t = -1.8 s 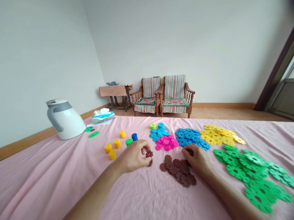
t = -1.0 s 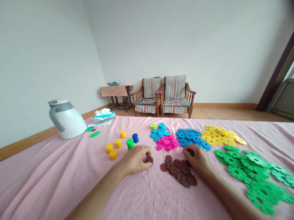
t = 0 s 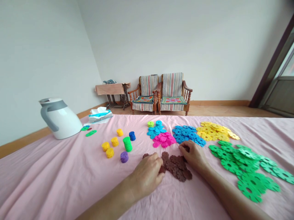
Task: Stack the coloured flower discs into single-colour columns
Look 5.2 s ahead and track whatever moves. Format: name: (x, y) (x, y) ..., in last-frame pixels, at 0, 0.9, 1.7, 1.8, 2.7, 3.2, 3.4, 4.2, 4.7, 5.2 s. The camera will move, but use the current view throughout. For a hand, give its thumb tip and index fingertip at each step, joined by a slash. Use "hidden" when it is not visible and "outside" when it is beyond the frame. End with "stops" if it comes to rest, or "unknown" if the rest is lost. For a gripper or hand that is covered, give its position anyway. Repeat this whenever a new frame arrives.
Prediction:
brown flower disc: (162, 169) (146, 156) (147, 157) (147, 157) (145, 158) hidden hidden hidden hidden hidden
brown flower disc: hidden hidden hidden hidden hidden hidden hidden (164, 167) (147, 156) (147, 158)
left hand: (162, 174)/(163, 174) (145, 157)/(145, 155) (146, 163)/(152, 151) (146, 164)/(153, 153) (147, 165)/(154, 160) (158, 161)/(163, 153) (165, 165)/(172, 161) (164, 173)/(168, 168) (145, 160)/(146, 155) (145, 161)/(147, 158)

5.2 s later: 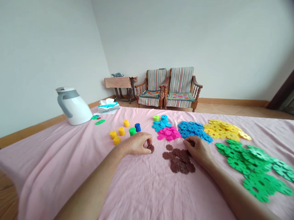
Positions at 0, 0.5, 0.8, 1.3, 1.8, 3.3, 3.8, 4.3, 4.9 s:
brown flower disc: (166, 155) (166, 155) (168, 156) (160, 144) (150, 146) (149, 146) hidden hidden hidden
brown flower disc: (169, 147) (169, 147) (169, 147) (169, 147) (169, 147) hidden (164, 151) (150, 145) (149, 145)
left hand: (149, 150)/(151, 148) (165, 155)/(169, 152) (170, 162)/(169, 158) (160, 149)/(164, 147) (150, 149)/(154, 147) (163, 156)/(167, 160) (161, 155)/(166, 154) (148, 148)/(154, 144) (172, 167)/(174, 163)
right hand: (186, 141)/(184, 144) (187, 141)/(184, 145) (187, 141)/(184, 144) (186, 141)/(184, 144) (186, 141)/(184, 144) (186, 141)/(184, 145) (186, 141)/(184, 144) (186, 141)/(184, 144) (190, 137)/(188, 140)

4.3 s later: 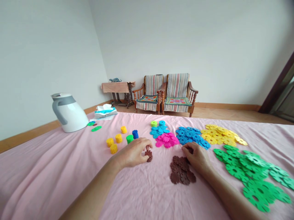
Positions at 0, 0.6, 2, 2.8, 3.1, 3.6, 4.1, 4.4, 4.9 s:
brown flower disc: (175, 178) (175, 178) (149, 152) (148, 155) (148, 155) (148, 155) hidden hidden hidden
brown flower disc: hidden hidden hidden hidden hidden (175, 175) (149, 152) (148, 154) (148, 155)
left hand: (147, 156)/(152, 151) (171, 177)/(173, 172) (149, 157)/(151, 153) (151, 158)/(154, 151) (176, 181)/(180, 171) (177, 184)/(180, 176) (147, 155)/(150, 152) (146, 157)/(149, 153) (146, 158)/(149, 154)
right hand: (185, 148)/(183, 151) (189, 143)/(186, 146) stops

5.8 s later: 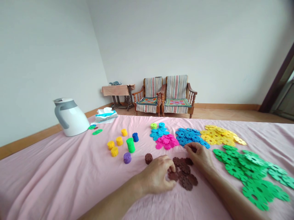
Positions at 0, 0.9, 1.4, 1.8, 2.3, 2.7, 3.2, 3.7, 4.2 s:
brown flower disc: (173, 176) (148, 156) (148, 157) (148, 157) (148, 157) hidden hidden hidden hidden
brown flower disc: hidden (174, 169) (174, 169) (174, 169) (170, 171) (146, 152) (149, 157) stops
left hand: (173, 184)/(175, 176) (147, 159)/(151, 156) (151, 159)/(155, 151) (180, 180)/(177, 172) (171, 174)/(173, 172) (146, 155)/(149, 153) (148, 160)/(151, 159) (138, 147)/(142, 138) (137, 175)/(137, 151)
right hand: (187, 146)/(185, 150) (187, 147)/(185, 150) (187, 147)/(185, 150) (187, 147)/(184, 150) (187, 147)/(184, 150) (186, 147)/(184, 151) (186, 148)/(184, 151) (187, 144)/(182, 143) (164, 173)/(155, 156)

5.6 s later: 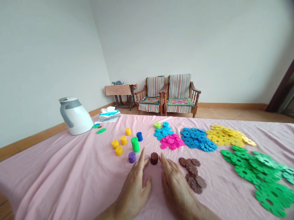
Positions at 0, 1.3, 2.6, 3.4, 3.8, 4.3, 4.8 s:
brown flower disc: hidden hidden hidden hidden hidden (191, 166) (153, 148)
left hand: (145, 179)/(143, 150) (146, 179)/(144, 150) (145, 178)/(144, 149) (146, 176)/(152, 162) (181, 177)/(191, 172) (193, 174)/(196, 168) (152, 151)/(156, 148)
right hand: (169, 177)/(159, 156) (169, 177)/(159, 156) (171, 175)/(161, 152) (189, 148)/(185, 147) (200, 146)/(197, 149) stops

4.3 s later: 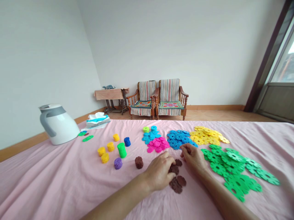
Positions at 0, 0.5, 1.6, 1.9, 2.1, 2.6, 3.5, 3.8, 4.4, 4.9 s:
brown flower disc: (173, 168) (138, 153) hidden hidden hidden hidden hidden hidden hidden hidden
brown flower disc: hidden (154, 153) (157, 150) (157, 155) (158, 158) (160, 167) (150, 157) (138, 156) (139, 159) (141, 163)
left hand: (174, 175)/(178, 169) (136, 156)/(141, 153) (154, 153)/(157, 153) (155, 153)/(157, 154) (155, 153)/(158, 153) (158, 157)/(163, 157) (148, 164)/(150, 158) (137, 161)/(138, 155) (137, 166)/(143, 156) (137, 169)/(145, 167)

